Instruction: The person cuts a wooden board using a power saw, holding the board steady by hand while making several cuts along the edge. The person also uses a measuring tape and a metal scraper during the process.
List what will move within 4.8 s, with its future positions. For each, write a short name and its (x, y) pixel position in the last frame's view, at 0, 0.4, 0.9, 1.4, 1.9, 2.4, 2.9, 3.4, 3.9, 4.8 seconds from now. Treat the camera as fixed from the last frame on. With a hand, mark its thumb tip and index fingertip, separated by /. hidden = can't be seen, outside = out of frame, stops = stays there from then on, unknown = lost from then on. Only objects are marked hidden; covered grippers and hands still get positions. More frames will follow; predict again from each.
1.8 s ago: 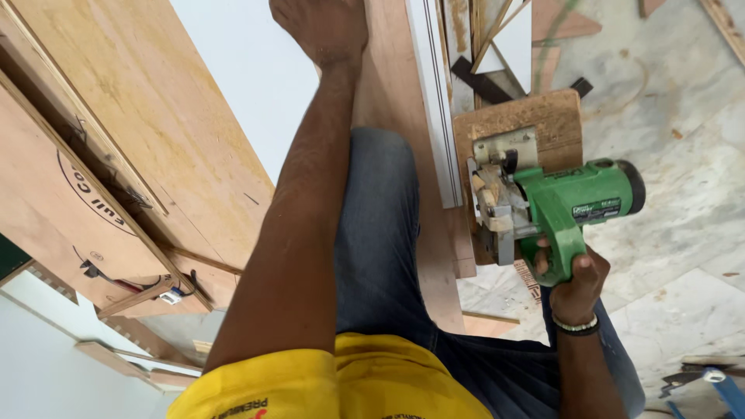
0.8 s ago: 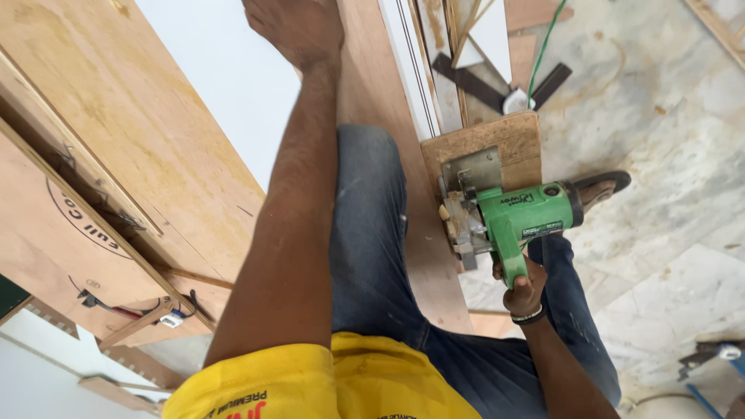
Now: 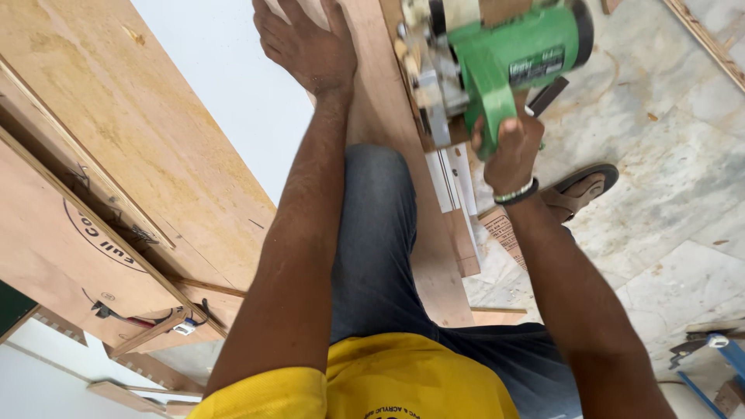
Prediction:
green power saw with wooden base plate: (489, 61) outside outside outside outside outside hidden hidden hidden outside
right hand: (516, 124)/(480, 127) outside/(456, 14) outside outside unknown

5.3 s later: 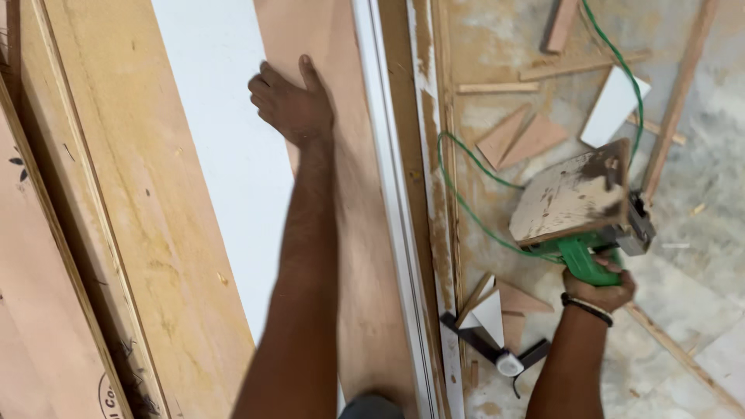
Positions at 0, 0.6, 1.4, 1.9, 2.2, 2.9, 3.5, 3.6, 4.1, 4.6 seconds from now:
green power saw with wooden base plate: (579, 207) (576, 307) hidden hidden hidden hidden hidden hidden (575, 326) (572, 272)
long plywood board: (340, 128) (340, 128) (340, 128) (401, 418) (401, 416) outside (400, 416) (402, 417) outside outside
left hand: (305, 58)/(265, 67) (377, 320)/(337, 301) (372, 312)/(334, 295) (365, 343)/(329, 308) (362, 339)/(327, 306) (363, 339)/(326, 305) (363, 338)/(326, 305) (365, 340)/(329, 305) (363, 329)/(330, 318) (359, 328)/(327, 316)
right hand: (629, 269)/(619, 257) (564, 295)/(548, 284) outside outside outside outside outside outside outside (573, 279)/(542, 276)

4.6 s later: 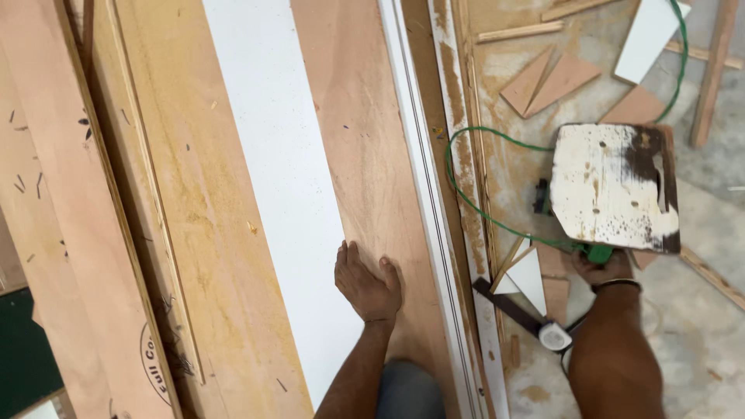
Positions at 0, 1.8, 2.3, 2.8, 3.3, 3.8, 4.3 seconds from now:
green power saw with wooden base plate: (611, 192) outside outside outside outside outside outside
right hand: (618, 228)/(583, 228) outside outside outside outside outside outside

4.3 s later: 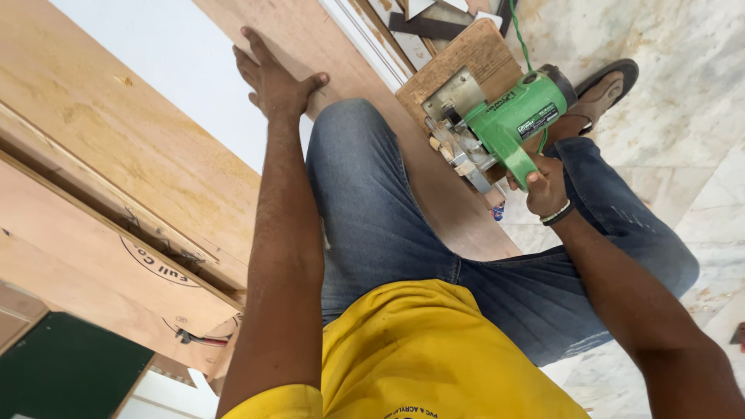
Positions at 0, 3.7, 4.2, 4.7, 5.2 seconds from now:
green power saw with wooden base plate: (489, 122) (455, 55) (434, 19) outside outside
right hand: (537, 174)/(509, 176) (516, 81)/(493, 100) (499, 32)/(474, 57) outside/(451, 17) outside

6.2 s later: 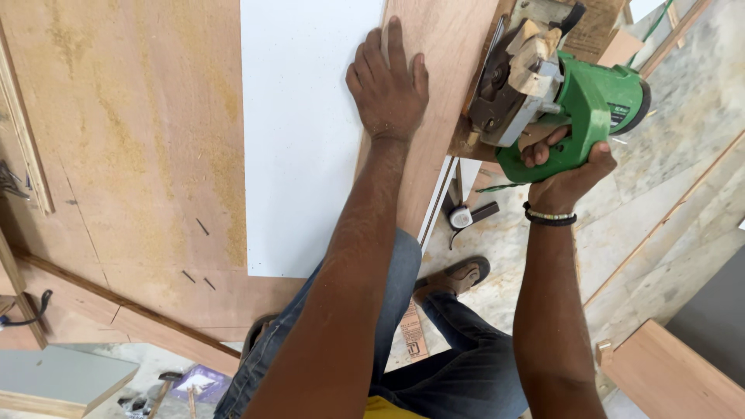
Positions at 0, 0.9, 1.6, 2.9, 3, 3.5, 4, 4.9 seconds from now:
green power saw with wooden base plate: (556, 93) outside outside outside outside outside outside outside
left hand: (417, 57)/(390, 21) outside outside outside outside outside outside outside
right hand: (613, 145)/(560, 140) (710, 2)/(632, 12) outside outside outside outside outside outside

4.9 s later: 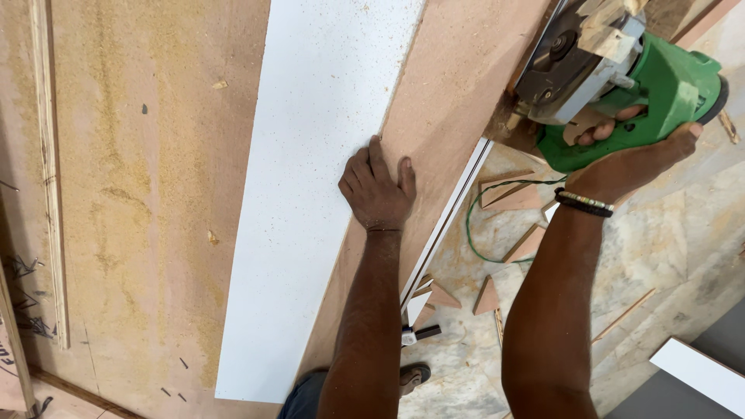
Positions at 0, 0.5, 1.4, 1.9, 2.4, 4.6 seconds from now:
green power saw with wooden base plate: (623, 72) (643, 48) outside outside (651, 134) (527, 278)
white and blue tape measure: (407, 338) (407, 338) (407, 338) (407, 338) (407, 338) (465, 375)
right hand: (708, 142)/(631, 121) (723, 118)/(648, 101) outside/(710, 17) outside (699, 168)/(677, 168) (485, 372)/(459, 360)

